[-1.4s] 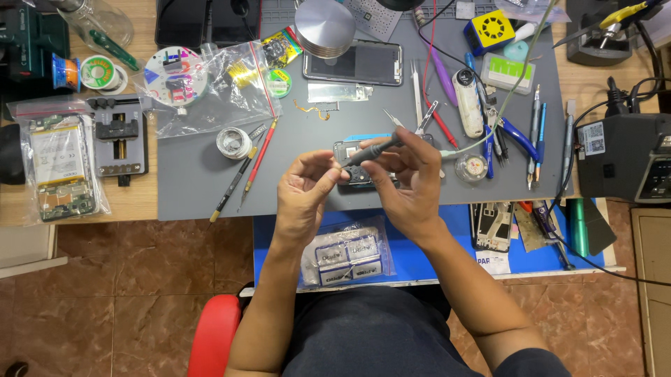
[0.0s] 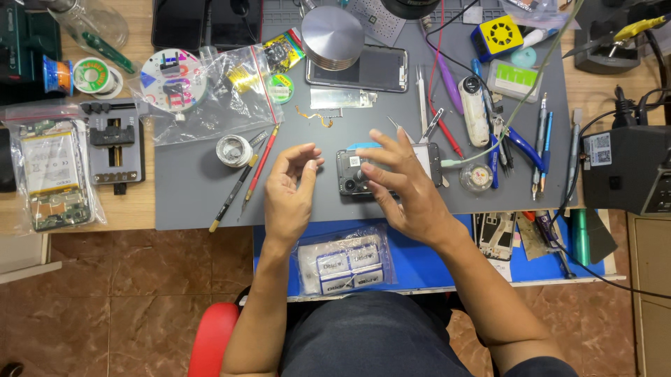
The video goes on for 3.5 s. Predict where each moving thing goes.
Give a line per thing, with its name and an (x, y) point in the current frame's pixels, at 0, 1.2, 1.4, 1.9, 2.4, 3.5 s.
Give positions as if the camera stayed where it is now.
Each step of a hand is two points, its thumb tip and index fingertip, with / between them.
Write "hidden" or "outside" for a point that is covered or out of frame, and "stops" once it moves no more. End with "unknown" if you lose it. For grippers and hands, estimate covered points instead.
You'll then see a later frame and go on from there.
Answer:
gray precision screwdriver: (362, 175) (372, 173) (377, 157) (390, 119) (400, 86) (388, 99)
phone back housing with silver frame: (356, 68) (356, 68) (359, 67) (352, 49) (315, 24) (289, 30)
thin silver metal shield plate: (343, 98) (343, 98) (343, 98) (343, 98) (343, 98) (356, 85)
left hand: (314, 163)/(315, 146) (305, 61)/(294, 51) (301, 54)/(297, 49) (293, 63)/(294, 56) (269, 66)/(265, 60) (249, 73)/(246, 66)
right hand: (363, 181)/(356, 164) (367, 181)/(369, 164) (366, 181)/(364, 166) (366, 190)/(365, 177) (383, 103)/(384, 77) (383, 100)/(381, 93)

